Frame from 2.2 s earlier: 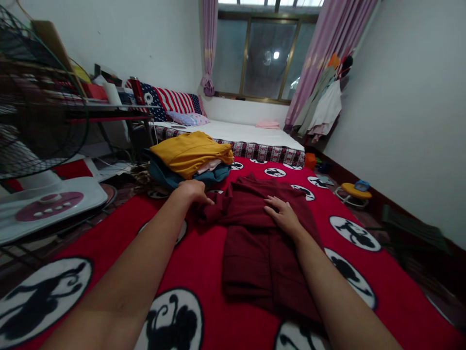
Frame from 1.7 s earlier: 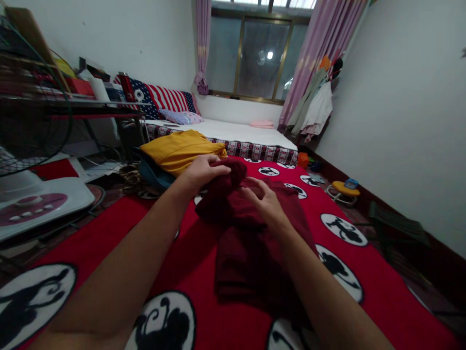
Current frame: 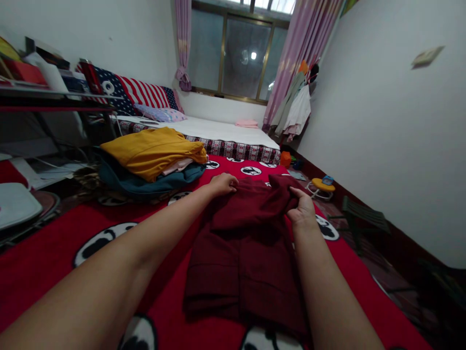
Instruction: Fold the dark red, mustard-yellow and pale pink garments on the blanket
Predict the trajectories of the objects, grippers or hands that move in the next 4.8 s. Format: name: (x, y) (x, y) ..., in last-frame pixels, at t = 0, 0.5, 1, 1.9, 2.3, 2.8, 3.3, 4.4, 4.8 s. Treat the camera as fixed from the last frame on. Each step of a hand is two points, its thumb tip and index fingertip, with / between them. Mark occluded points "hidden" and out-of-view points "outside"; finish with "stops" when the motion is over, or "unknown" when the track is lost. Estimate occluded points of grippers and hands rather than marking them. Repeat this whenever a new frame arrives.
dark red zip-up garment: (248, 243) (248, 241) (243, 242) (245, 242) (244, 243) (239, 238) (237, 237) (244, 241) (244, 241)
left hand: (234, 190)/(238, 186) (242, 204)/(245, 195) (232, 204)/(232, 199) (237, 219)/(241, 214) (237, 219)/(241, 214) (212, 184)/(214, 178) (216, 174)/(216, 169) (242, 202)/(242, 192) (237, 199)/(236, 189)

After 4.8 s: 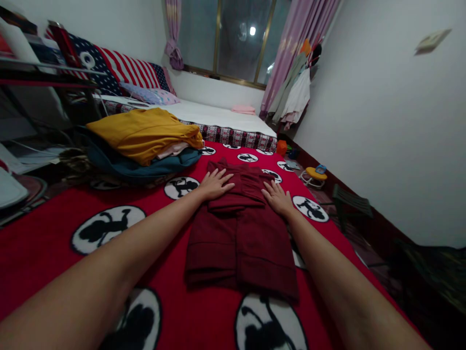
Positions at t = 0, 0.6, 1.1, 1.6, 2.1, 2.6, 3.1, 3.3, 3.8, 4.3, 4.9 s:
dark red zip-up garment: (240, 222) (240, 222) (240, 222) (240, 222) (239, 222) (242, 221) (240, 226) (242, 176) (243, 189) (245, 189) (240, 188)
left hand: (234, 185)/(232, 174) (189, 228)/(212, 219) (196, 237)/(217, 240) (212, 195)/(214, 184) (219, 187)/(224, 179) (189, 238)/(210, 237) (196, 222)/(208, 223) (219, 161)/(216, 165) (221, 180)/(224, 168) (247, 187)/(248, 181) (223, 174)/(207, 160)
right hand: (263, 190)/(264, 182) (291, 242)/(276, 225) (270, 251)/(256, 233) (269, 204)/(265, 198) (254, 193)/(251, 185) (288, 241)/(271, 232) (281, 234)/(271, 231) (272, 177)/(271, 178) (271, 182)/(271, 180) (250, 187)/(249, 181) (259, 182)/(268, 179)

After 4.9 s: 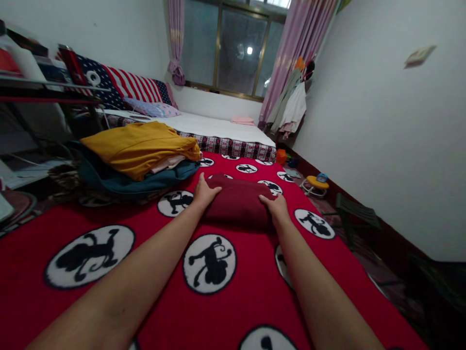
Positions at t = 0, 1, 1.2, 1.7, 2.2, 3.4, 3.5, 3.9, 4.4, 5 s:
dark red zip-up garment: (239, 202) (254, 207) (252, 205) (247, 205) (243, 204) (263, 210) (263, 211) (271, 181) (252, 198) (254, 198)
left hand: (221, 187)/(204, 173) (239, 200)/(244, 194) (247, 221)/(255, 203) (228, 192)/(227, 184) (236, 196)/(230, 189) (223, 206)/(233, 191) (222, 206)/(230, 192) (228, 165)/(235, 152) (212, 200)/(223, 203) (246, 196)/(250, 192)
right hand: (258, 196)/(268, 192) (285, 188)/(278, 184) (265, 199)/(266, 188) (265, 199)/(269, 194) (260, 196)/(262, 193) (283, 198)/(278, 186) (282, 199)/(278, 187) (302, 170)/(293, 165) (288, 192)/(288, 196) (261, 205)/(270, 191)

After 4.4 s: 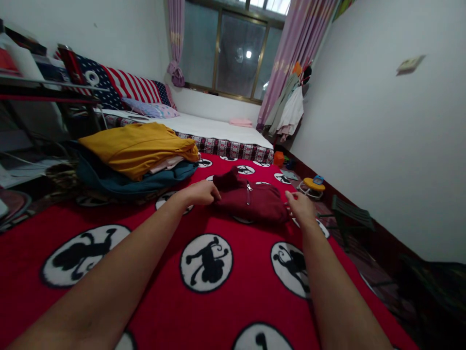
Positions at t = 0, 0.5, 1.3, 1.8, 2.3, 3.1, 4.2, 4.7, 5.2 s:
dark red zip-up garment: (249, 199) (251, 198) (241, 194) (238, 153) (263, 172) (267, 175) stops
mustard-yellow garment: (138, 149) (138, 149) (138, 149) (138, 149) (138, 149) (138, 149) (138, 149) (162, 148) (241, 226)
left hand: (210, 201)/(220, 204) (242, 197)/(246, 194) (222, 186)/(219, 177) (218, 182)/(218, 176) (221, 186)/(221, 180) (226, 192)/(228, 187) (174, 166)/(174, 166) (166, 140)/(162, 136) (230, 202)/(231, 197)
right hand: (284, 194)/(284, 198) (258, 207)/(266, 193) (260, 203)/(264, 192) (258, 141)/(258, 133) (277, 175)/(282, 166) (236, 188)/(239, 182) (244, 203)/(240, 201) (247, 198)/(244, 197) (263, 178)/(263, 174)

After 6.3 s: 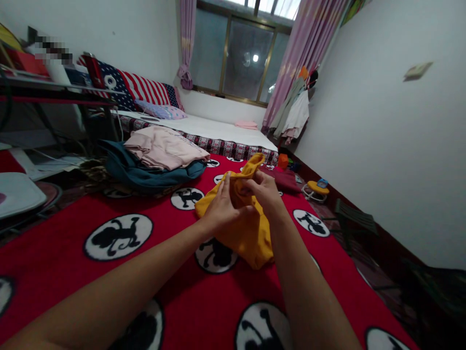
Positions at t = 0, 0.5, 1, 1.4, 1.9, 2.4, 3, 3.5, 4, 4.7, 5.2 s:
mustard-yellow garment: (244, 216) (225, 200) (235, 216) (246, 198) (246, 191) (213, 252) (214, 248) (214, 242) (213, 245) (220, 237) (223, 240)
left hand: (250, 207)/(236, 179) (201, 181)/(203, 171) (219, 189)/(221, 178) (199, 177)/(196, 167) (218, 203)/(216, 201) (209, 168)/(205, 165) (210, 204)/(212, 199) (209, 164)/(210, 162) (211, 201)/(203, 177) (219, 178)/(220, 171) (222, 224)/(225, 227)
right hand: (243, 180)/(243, 180) (246, 203)/(255, 184) (239, 199)/(240, 200) (286, 179)/(289, 171) (259, 214)/(258, 211) (229, 189)/(234, 188) (241, 212)/(242, 211) (260, 176)/(262, 172) (249, 197)/(261, 185) (272, 179)/(275, 172) (251, 221)/(254, 213)

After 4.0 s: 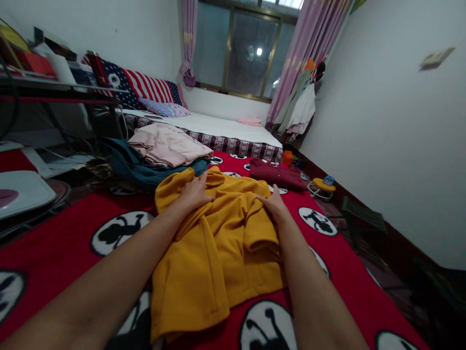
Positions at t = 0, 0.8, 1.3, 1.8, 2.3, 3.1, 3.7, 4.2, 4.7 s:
mustard-yellow garment: (217, 243) (223, 235) (226, 238) (229, 233) (228, 233) (219, 235) (220, 234) (222, 232) (217, 230)
left hand: (215, 198)/(207, 174) (222, 175)/(223, 169) (225, 222)/(229, 225) (233, 210)/(228, 216) (225, 233)/(212, 240) (243, 227)/(244, 211) (240, 227)/(242, 212) (240, 231)/(246, 227) (240, 228)/(245, 227)
right hand: (253, 195)/(265, 182) (277, 176)/(280, 169) (255, 219)/(258, 211) (296, 187)/(295, 183) (261, 196)/(258, 195) (267, 191)/(264, 192) (277, 199)/(281, 202) (286, 172)/(283, 174) (264, 213)/(267, 211)

